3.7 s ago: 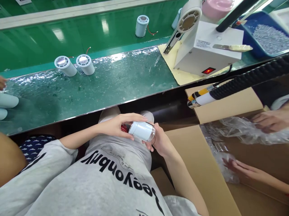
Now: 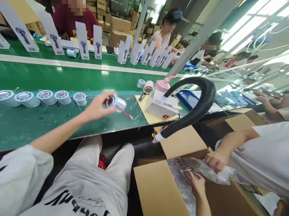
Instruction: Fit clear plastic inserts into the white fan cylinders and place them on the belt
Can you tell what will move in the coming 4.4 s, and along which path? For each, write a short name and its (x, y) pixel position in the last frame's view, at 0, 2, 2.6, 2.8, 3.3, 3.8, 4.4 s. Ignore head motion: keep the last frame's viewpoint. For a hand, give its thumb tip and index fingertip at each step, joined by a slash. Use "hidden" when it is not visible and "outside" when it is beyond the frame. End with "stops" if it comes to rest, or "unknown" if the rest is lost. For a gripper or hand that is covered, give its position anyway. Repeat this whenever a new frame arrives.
white fan cylinder: (116, 103) (118, 87) stops
white fan cylinder: (80, 99) (102, 160) (114, 152) (117, 151) (118, 154) (118, 156) (119, 159)
clear plastic insert: hidden (122, 150) (123, 156) (125, 155) (128, 159) (128, 159) (128, 165)
left hand: (116, 110)/(117, 97) (114, 155)/(113, 154) (113, 166)/(123, 150) (114, 164)/(125, 147) (113, 167)/(127, 147) (112, 169)/(128, 149) (111, 171)/(126, 149)

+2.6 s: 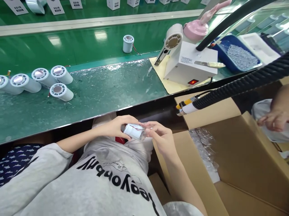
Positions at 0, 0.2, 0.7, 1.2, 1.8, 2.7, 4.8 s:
white fan cylinder: (133, 131) (136, 129) (138, 132) (139, 134) (139, 136) (139, 133) (115, 44)
white fan cylinder: (61, 92) (61, 92) (61, 92) (61, 92) (61, 92) (61, 92) (93, 97)
clear plastic insert: (143, 133) (146, 132) (149, 135) (150, 137) (150, 141) (149, 136) hidden
left hand: (134, 143)/(142, 127) (135, 141)/(143, 123) (135, 145)/(147, 124) (134, 147)/(149, 126) (133, 148)/(147, 127) (136, 144)/(143, 123) (93, 94)/(93, 91)
right hand: (143, 128)/(148, 137) (146, 132)/(144, 132) (141, 143)/(143, 129) (145, 141)/(144, 128) (148, 130)/(143, 134) (147, 140)/(145, 132) (166, 131)/(160, 118)

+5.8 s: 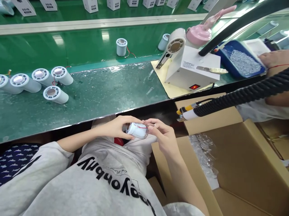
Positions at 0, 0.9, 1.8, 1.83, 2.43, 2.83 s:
white fan cylinder: (137, 130) (138, 134) (139, 137) (139, 137) (139, 133) (140, 136)
clear plastic insert: (146, 132) (149, 137) (149, 141) (149, 141) (149, 137) (149, 139)
left hand: (135, 140)/(143, 124) (133, 146)/(146, 126) (132, 146)/(146, 129) (132, 146)/(146, 129) (135, 143)/(144, 123) (134, 146)/(146, 124)
right hand: (145, 127)/(147, 135) (142, 144)/(144, 130) (148, 128)/(140, 133) (148, 128)/(139, 133) (139, 147)/(144, 127) (144, 144)/(141, 130)

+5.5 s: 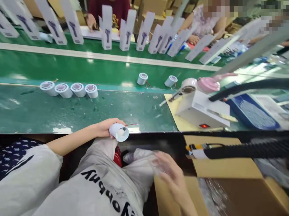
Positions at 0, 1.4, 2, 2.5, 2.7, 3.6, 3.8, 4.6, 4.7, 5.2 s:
white fan cylinder: (119, 131) (142, 152) (142, 157) (143, 156) (151, 152) (174, 156) (167, 163) (153, 170) (152, 171) (150, 172)
clear plastic insert: (157, 165) (151, 160) (152, 163) (154, 162) (159, 161) (179, 167) (176, 174) (166, 182) (165, 183) (164, 183)
left hand: (125, 122)/(123, 131) (138, 164)/(151, 145) (135, 168)/(153, 151) (137, 167)/(153, 147) (148, 161)/(159, 142) (171, 163)/(176, 148) (156, 172)/(168, 153) (144, 182)/(166, 165) (144, 182)/(165, 166) (144, 182)/(163, 171)
right hand: (151, 168)/(148, 153) (143, 164)/(146, 153) (147, 166)/(148, 152) (151, 161)/(150, 152) (159, 159)/(157, 152) (183, 168)/(177, 158) (176, 175)/(173, 163) (171, 178)/(161, 170) (171, 176)/(158, 170) (173, 169)/(150, 172)

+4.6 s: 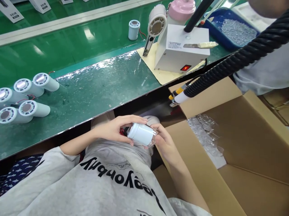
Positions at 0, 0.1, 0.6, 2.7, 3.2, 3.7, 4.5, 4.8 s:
white fan cylinder: (141, 134) (141, 135) (140, 136) (101, 38) stops
white fan cylinder: (46, 82) (46, 82) (46, 82) (46, 82) (41, 86) (109, 116) (128, 123) (129, 122)
clear plastic insert: hidden hidden hidden hidden hidden (147, 129) (139, 126) (141, 126)
left hand: (134, 148)/(149, 124) (134, 148)/(149, 125) (134, 148)/(148, 130) (67, 46)/(58, 46) (62, 83)/(49, 88) (117, 102)/(119, 113) (131, 134)/(137, 119) (131, 134)/(136, 116)
right hand: (154, 134)/(148, 130) (154, 131)/(147, 132) (155, 125)/(141, 136) unknown

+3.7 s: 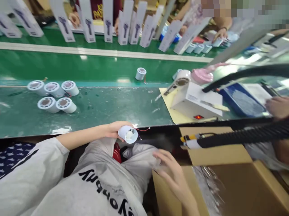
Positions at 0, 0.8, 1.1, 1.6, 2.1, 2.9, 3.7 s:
white fan cylinder: (128, 134) (141, 148) (144, 148) (144, 154) (144, 156) (143, 159) (144, 160)
clear plastic insert: (156, 161) (149, 154) (152, 156) (154, 160) (153, 164) (153, 165) (152, 168)
left hand: (137, 124)/(133, 133) (138, 159)/(147, 146) (140, 158)/(148, 143) (140, 166)/(153, 147) (138, 168)/(153, 148) (135, 171)/(154, 152) (134, 172)/(154, 154)
right hand: (151, 165)/(146, 150) (149, 148)/(149, 156) (145, 156)/(145, 153) (144, 166)/(149, 151) (144, 170)/(150, 154) (148, 169)/(150, 155) (156, 155)/(141, 156)

